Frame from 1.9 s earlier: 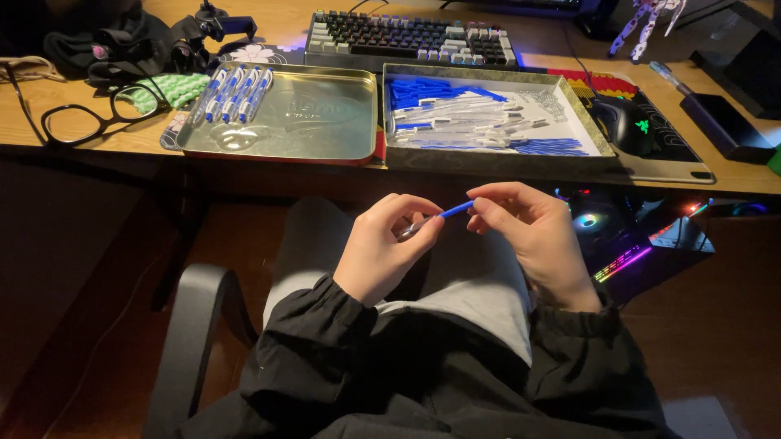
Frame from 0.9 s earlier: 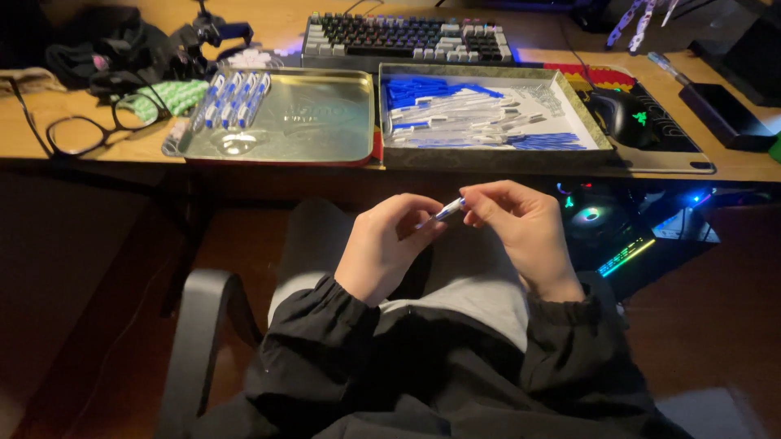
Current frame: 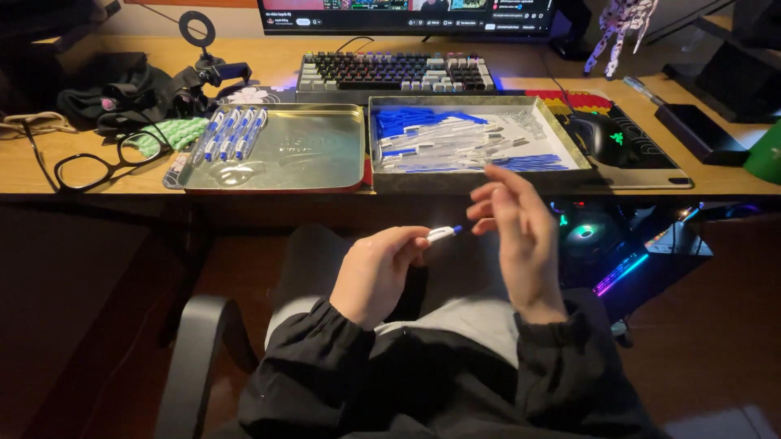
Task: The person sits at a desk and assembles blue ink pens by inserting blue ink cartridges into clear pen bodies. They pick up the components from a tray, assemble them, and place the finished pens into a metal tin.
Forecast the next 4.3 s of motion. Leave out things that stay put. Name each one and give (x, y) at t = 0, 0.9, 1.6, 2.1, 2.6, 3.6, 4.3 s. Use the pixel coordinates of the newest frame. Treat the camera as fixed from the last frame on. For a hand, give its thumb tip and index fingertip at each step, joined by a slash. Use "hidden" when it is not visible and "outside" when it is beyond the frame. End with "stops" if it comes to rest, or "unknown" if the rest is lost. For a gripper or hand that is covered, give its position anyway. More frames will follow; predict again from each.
clear pen body with white clip: (422, 243) (437, 264) (415, 238) (340, 202) (273, 158) (270, 148) (264, 129)
blue pen plunger: (456, 229) hidden (443, 222) (372, 180) (246, 185) hidden hidden
left hand: (418, 242)/(430, 237) (446, 267)/(455, 261) (420, 247)/(424, 222) (359, 202)/(358, 191) (270, 173)/(260, 163) (254, 159)/(260, 154) (254, 149)/(248, 160)
right hand: (500, 191)/(484, 169) (463, 231)/(464, 171) (468, 219)/(456, 183) (433, 256)/(421, 257) (444, 280)/(436, 277) stops

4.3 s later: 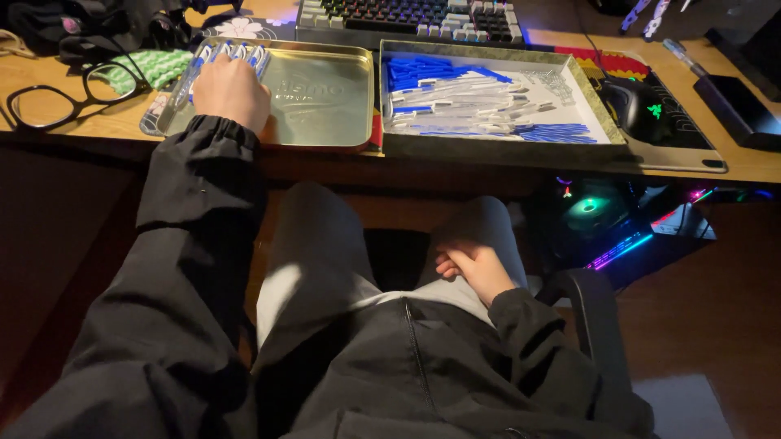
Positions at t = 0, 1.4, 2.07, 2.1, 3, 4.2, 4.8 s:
clear pen body with white clip: hidden hidden (480, 47) (476, 36) (461, 195) (441, 204) (409, 184)
left hand: (246, 90)/(239, 103) (456, 120)/(441, 107) (434, 73)/(453, 48) (429, 67)/(447, 37) (448, 224)/(459, 199) (446, 215)/(457, 226) (408, 197)/(412, 180)
right hand: (447, 248)/(436, 250) (449, 245)/(439, 250) (459, 248)/(446, 259) (465, 245)/(454, 262) (526, 72)/(520, 79) (537, 60)/(536, 65) (453, 171)/(434, 156)

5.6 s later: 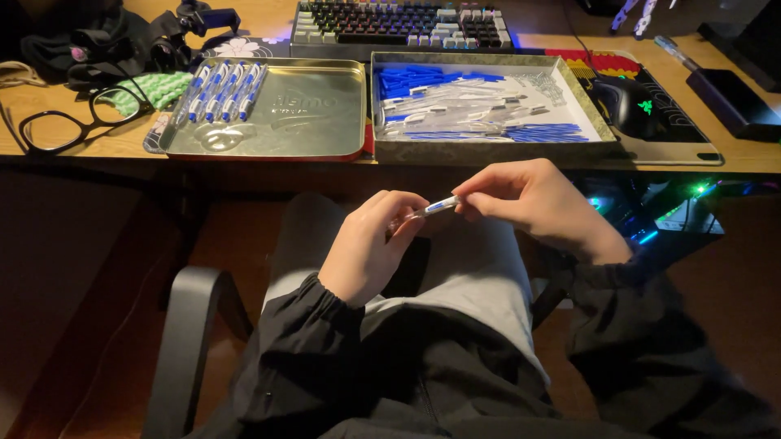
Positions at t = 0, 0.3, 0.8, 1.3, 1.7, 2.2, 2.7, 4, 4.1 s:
clear pen body with white clip: (420, 213) (423, 215) (436, 216) (434, 218) (406, 190) (397, 194) (424, 216) (404, 211) (402, 212)
thin blue ink cartridge: hidden hidden hidden hidden (547, 77) (514, 118) (487, 131) hidden hidden
left hand: (416, 224)/(424, 207) (421, 227)/(429, 208) (435, 228)/(439, 220) (433, 229)/(436, 221) (404, 205)/(409, 179) (396, 207)/(406, 157) (421, 227)/(445, 190) (415, 219)/(428, 192) (413, 219)/(426, 191)
right hand: (471, 204)/(452, 195) (473, 207)/(450, 197) (572, 132)/(564, 126) (561, 142)/(564, 146) (558, 97)/(546, 87) (509, 121)/(481, 125) (491, 125)/(500, 105) (433, 75)/(434, 86) (432, 75)/(442, 82)

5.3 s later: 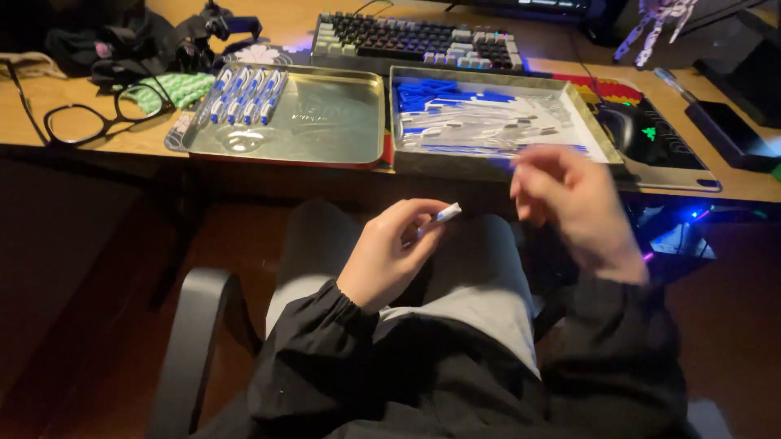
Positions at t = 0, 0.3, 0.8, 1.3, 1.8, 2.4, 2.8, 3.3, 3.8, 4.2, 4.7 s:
clear pen body with white clip: (428, 224) (434, 236) (434, 236) (437, 244) (441, 243) (445, 239) (447, 236) (449, 233) (456, 237) (452, 241) (447, 246)
blue pen plunger: (503, 162) (486, 218) (476, 226) (477, 231) (479, 231) (479, 228) (472, 233) (476, 217) (477, 226) (477, 232) (477, 240)
left hand: (440, 229)/(449, 215) (457, 233)/(452, 223) (457, 235)/(460, 226) (457, 247)/(465, 236) (468, 233)/(472, 229) (467, 237)/(465, 229) (473, 241)/(465, 233) (457, 241)/(465, 225) (452, 242)/(469, 233) (463, 257)/(480, 255) (447, 255)/(454, 244)
right hand: (517, 174)/(513, 163) (501, 212)/(498, 203) (491, 218)/(485, 211) (492, 222)/(485, 215) (495, 224)/(487, 222) (493, 224)/(484, 213) (480, 229)/(474, 219) (477, 215)/(473, 209) (478, 224)/(470, 219) (480, 231)/(454, 185) (534, 212)/(494, 168)

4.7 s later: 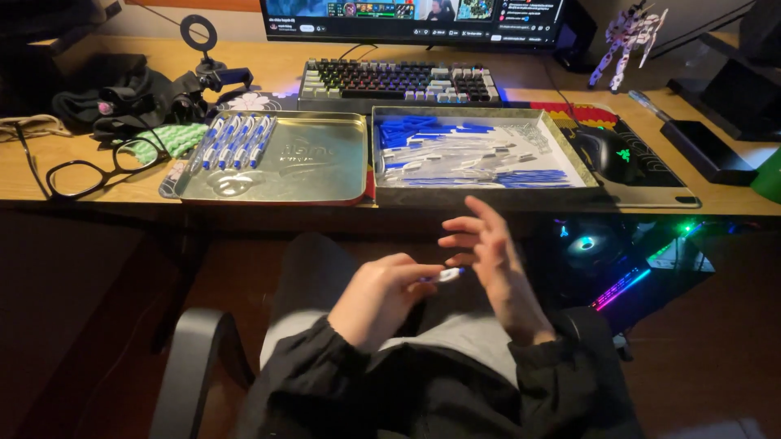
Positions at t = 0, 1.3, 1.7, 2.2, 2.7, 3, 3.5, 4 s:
clear pen body with white clip: (430, 279) (332, 146) (294, 121) hidden hidden hidden (271, 139) (271, 139)
left hand: (433, 288)/(439, 276) (319, 151)/(331, 143) (302, 135)/(289, 143) (270, 135)/(269, 136) (288, 132)/(271, 132) (292, 129)/(270, 132) (434, 139)/(420, 140) (436, 128)/(430, 139)
right hand: (506, 244)/(472, 201) (445, 301)/(438, 311) (445, 300)/(436, 306) stops

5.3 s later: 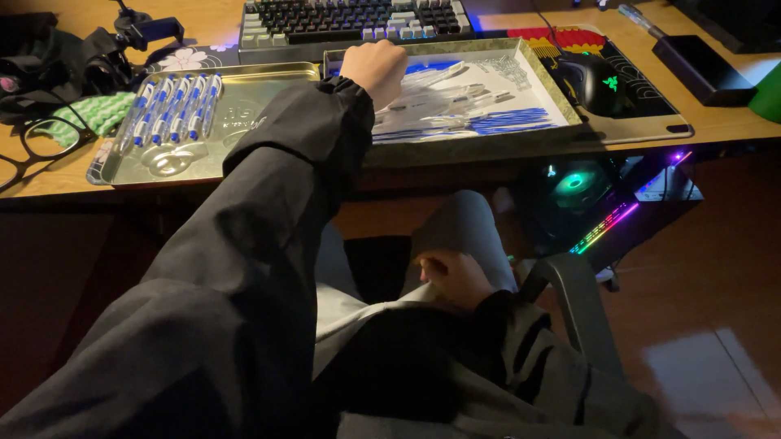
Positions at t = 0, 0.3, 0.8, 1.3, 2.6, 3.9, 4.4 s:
left hand: (377, 72)/(381, 81) (413, 88)/(401, 85) (389, 77)/(399, 84) outside (358, 214)/(375, 203) (380, 231)/(362, 254) (379, 224)/(373, 251)
right hand: (426, 263)/(420, 273) (425, 265)/(415, 265) (429, 263)/(415, 261) (424, 261)/(414, 265) (417, 265)/(412, 261) (523, 84)/(512, 91) (522, 77)/(517, 76)

